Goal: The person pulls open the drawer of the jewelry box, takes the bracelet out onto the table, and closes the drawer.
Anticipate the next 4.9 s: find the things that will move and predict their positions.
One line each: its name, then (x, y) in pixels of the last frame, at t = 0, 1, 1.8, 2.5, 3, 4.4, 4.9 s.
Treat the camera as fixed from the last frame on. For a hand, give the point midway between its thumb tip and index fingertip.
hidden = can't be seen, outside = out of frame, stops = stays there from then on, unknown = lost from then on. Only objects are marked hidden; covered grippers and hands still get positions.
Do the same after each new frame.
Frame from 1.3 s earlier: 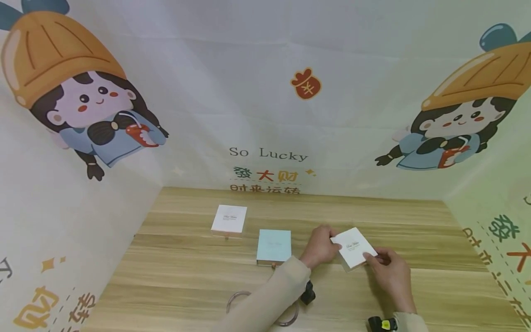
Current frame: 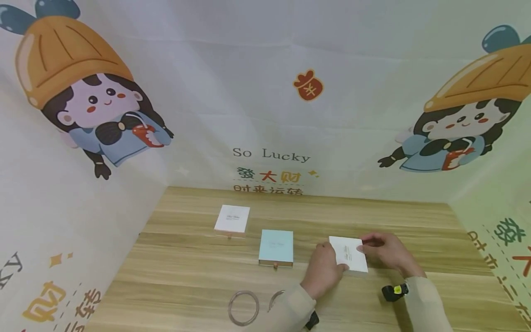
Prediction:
left hand: (327, 250) (333, 243) (337, 249) stops
right hand: (345, 239) (352, 231) (352, 247) (352, 250) (353, 251) (358, 252) (359, 252)

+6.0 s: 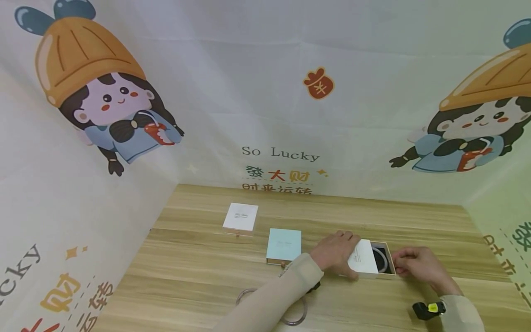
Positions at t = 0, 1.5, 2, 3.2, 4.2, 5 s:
right hand: (379, 254) (385, 254) (386, 254) (389, 254) (387, 244) (367, 250)

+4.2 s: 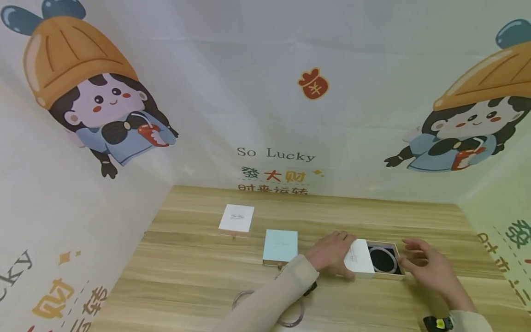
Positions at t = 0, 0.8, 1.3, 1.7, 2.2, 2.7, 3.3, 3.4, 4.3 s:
translucent bangle bracelet: (382, 260) (383, 259) (382, 258) (380, 257) (379, 257) (379, 256) (382, 256) (382, 259) (358, 305)
right hand: (383, 243) (363, 250) (359, 250) (357, 250) (357, 249) (358, 250) (360, 246) (359, 249) (337, 291)

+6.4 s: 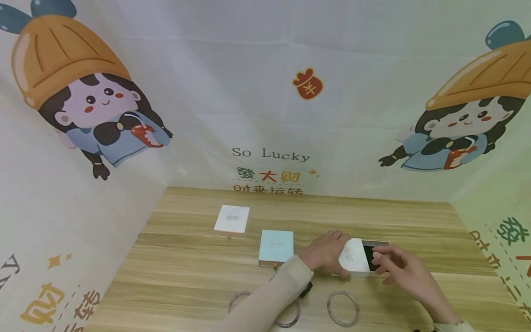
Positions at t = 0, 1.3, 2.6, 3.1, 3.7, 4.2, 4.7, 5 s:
right hand: (359, 245) (380, 252) (381, 254) (378, 253) (377, 253) (375, 253) (366, 252) (362, 251)

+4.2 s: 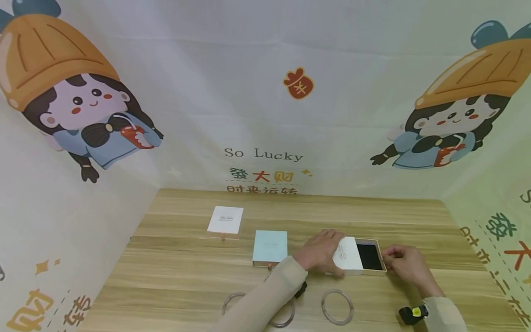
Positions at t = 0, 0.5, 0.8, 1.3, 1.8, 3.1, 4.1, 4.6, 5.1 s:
white jewelry box with drawer: (349, 255) (348, 255) (347, 255) (346, 254) (346, 254) (343, 254) (340, 252) stops
left hand: (332, 249) (332, 249) (332, 249) (332, 249) (332, 249) (320, 251) (314, 247) (312, 241) (313, 236)
right hand: (369, 251) (360, 250) (355, 250) (348, 249) (347, 249) (337, 236) (339, 242) (340, 246) (342, 249)

